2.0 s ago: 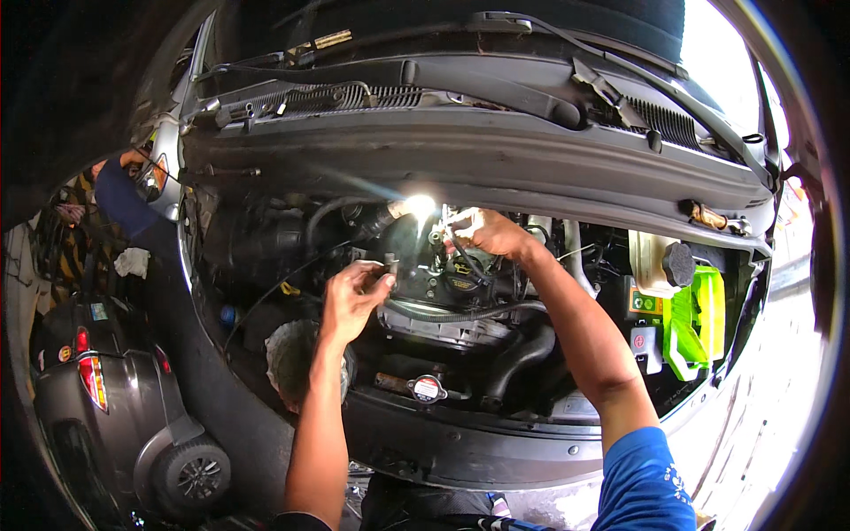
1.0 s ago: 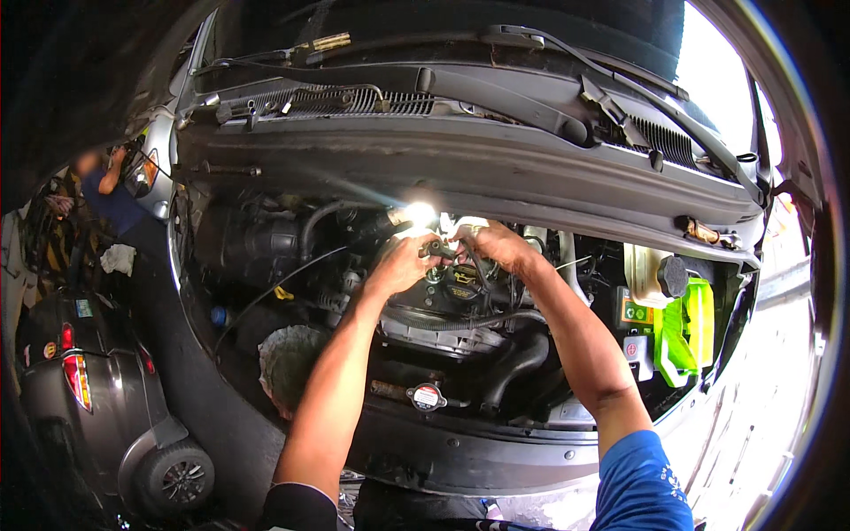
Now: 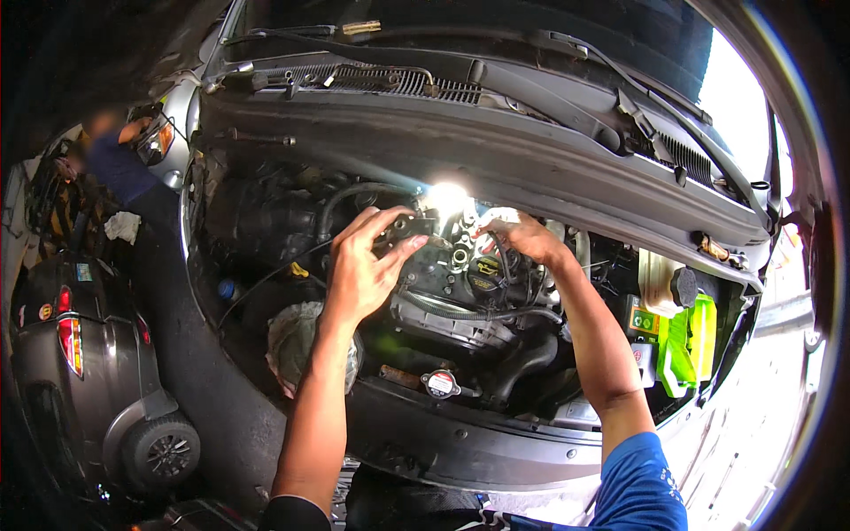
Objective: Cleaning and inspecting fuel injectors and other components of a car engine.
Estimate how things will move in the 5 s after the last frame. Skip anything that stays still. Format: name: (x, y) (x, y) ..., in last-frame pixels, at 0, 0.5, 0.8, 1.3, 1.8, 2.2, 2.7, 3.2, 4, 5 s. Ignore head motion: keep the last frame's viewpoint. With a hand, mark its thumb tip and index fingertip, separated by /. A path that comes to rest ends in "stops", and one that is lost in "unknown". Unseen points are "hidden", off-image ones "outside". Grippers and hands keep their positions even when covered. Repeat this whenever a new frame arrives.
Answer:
metal fuel injector: (416, 234) (301, 338) (329, 488) outside outside outside hidden hidden outside outside
forked metal injector clamp: hidden (514, 262) hidden hidden hidden hidden hidden hidden outside hidden
left hand: (419, 238)/(411, 213) (272, 342)/(262, 312) (315, 503)/(293, 467) outside outside outside outside unknown
right hand: (492, 229)/(477, 232) (497, 268)/(505, 257) (450, 493)/(429, 484) outside outside outside outside outside outside outside

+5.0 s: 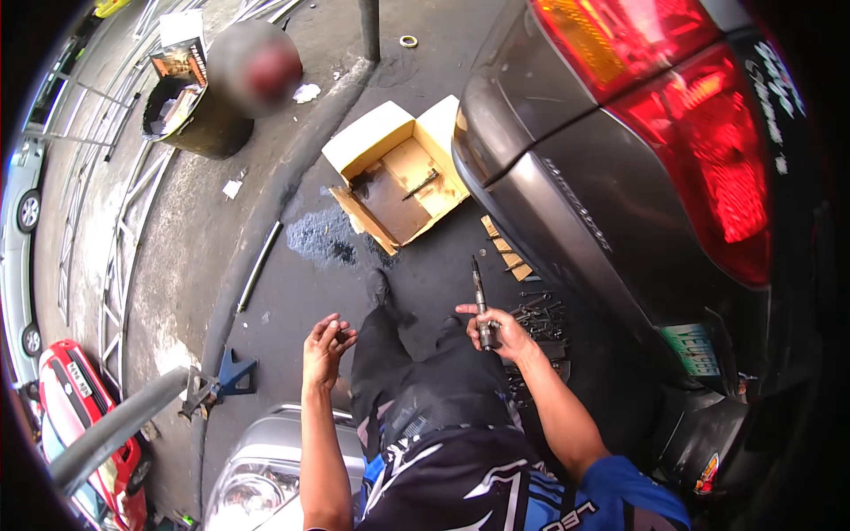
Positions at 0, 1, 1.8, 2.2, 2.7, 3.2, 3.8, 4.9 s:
metal fuel injector: (481, 308) (443, 246) (456, 242) (517, 249) (518, 259) (510, 246) (522, 245) (511, 239)
left hand: (333, 324)/(336, 316) (440, 238)/(445, 243) (436, 253)/(425, 257) (425, 266)/(414, 269) (419, 271)/(417, 270) (416, 275)/(414, 276) (415, 274)/(413, 275) (411, 275)/(411, 268)
right hand: (482, 316)/(459, 311) (459, 239)/(433, 257) (464, 246)/(458, 247) (515, 253)/(513, 253) (515, 257)/(514, 258) (515, 246)/(515, 246) (539, 245)/(530, 239) (524, 238)/(514, 232)

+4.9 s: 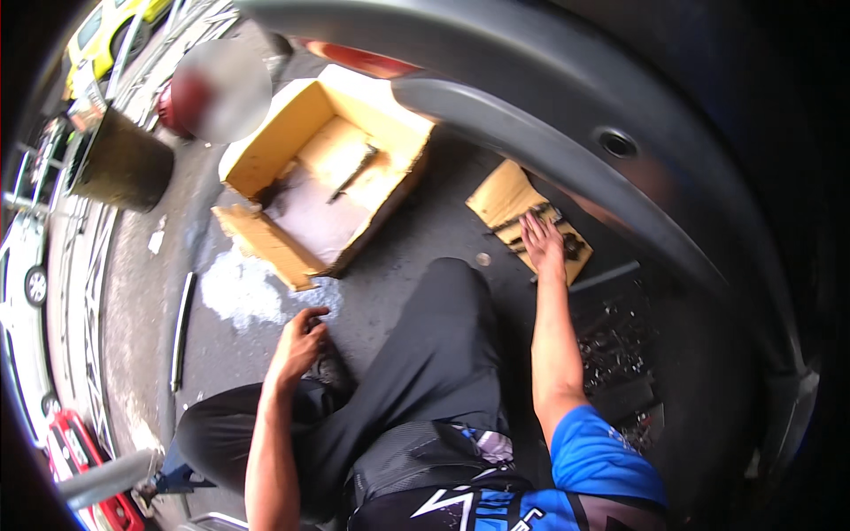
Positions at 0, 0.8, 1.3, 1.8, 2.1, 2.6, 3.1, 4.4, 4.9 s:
forked metal injector clamp: hidden (334, 290) (345, 286) (361, 281) (452, 238) (406, 248) (413, 243) stops
left hand: (325, 324)/(327, 310) (310, 276)/(338, 261) (323, 279)/(342, 266) (341, 281)/(353, 273) (305, 322)/(301, 297) (324, 321)/(314, 289) (325, 323)/(315, 292) (328, 325)/(319, 292) (333, 323)/(322, 293)
right hand: (549, 217)/(531, 213) (415, 264)/(402, 264) (357, 295)/(354, 282) (384, 281)/(375, 279) (457, 243)/(448, 244) (409, 250)/(410, 251) (415, 245)/(416, 246) stops

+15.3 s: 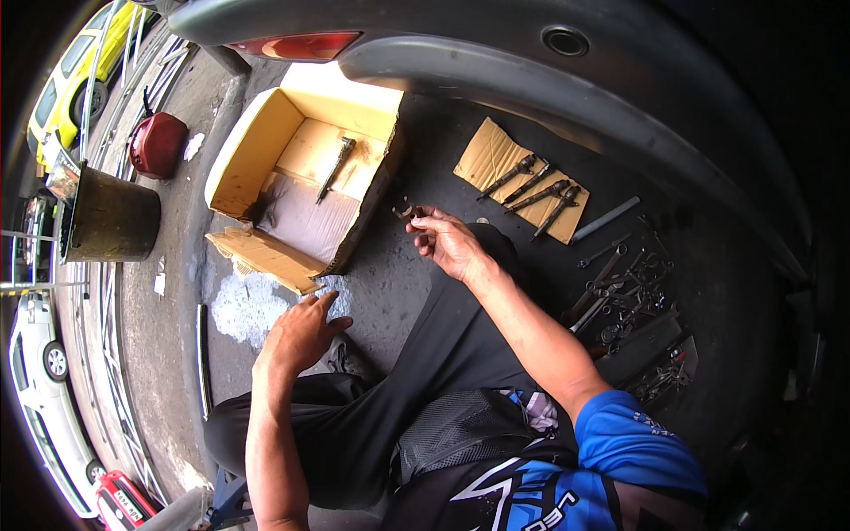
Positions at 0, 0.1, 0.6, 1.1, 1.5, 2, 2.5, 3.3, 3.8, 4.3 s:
forked metal injector clamp: (408, 212) (408, 212) (407, 213) (409, 213) (409, 214) (410, 208) (417, 210) (427, 210) (415, 210) (413, 211)
left hand: (350, 322)/(332, 291) (350, 321)/(332, 291) (349, 322)/(333, 294) (350, 322)/(333, 293) (353, 321)/(335, 293) (353, 320)/(335, 296) (363, 313)/(345, 293) (369, 312)/(349, 294) (355, 323)/(341, 293) (352, 321)/(337, 295)

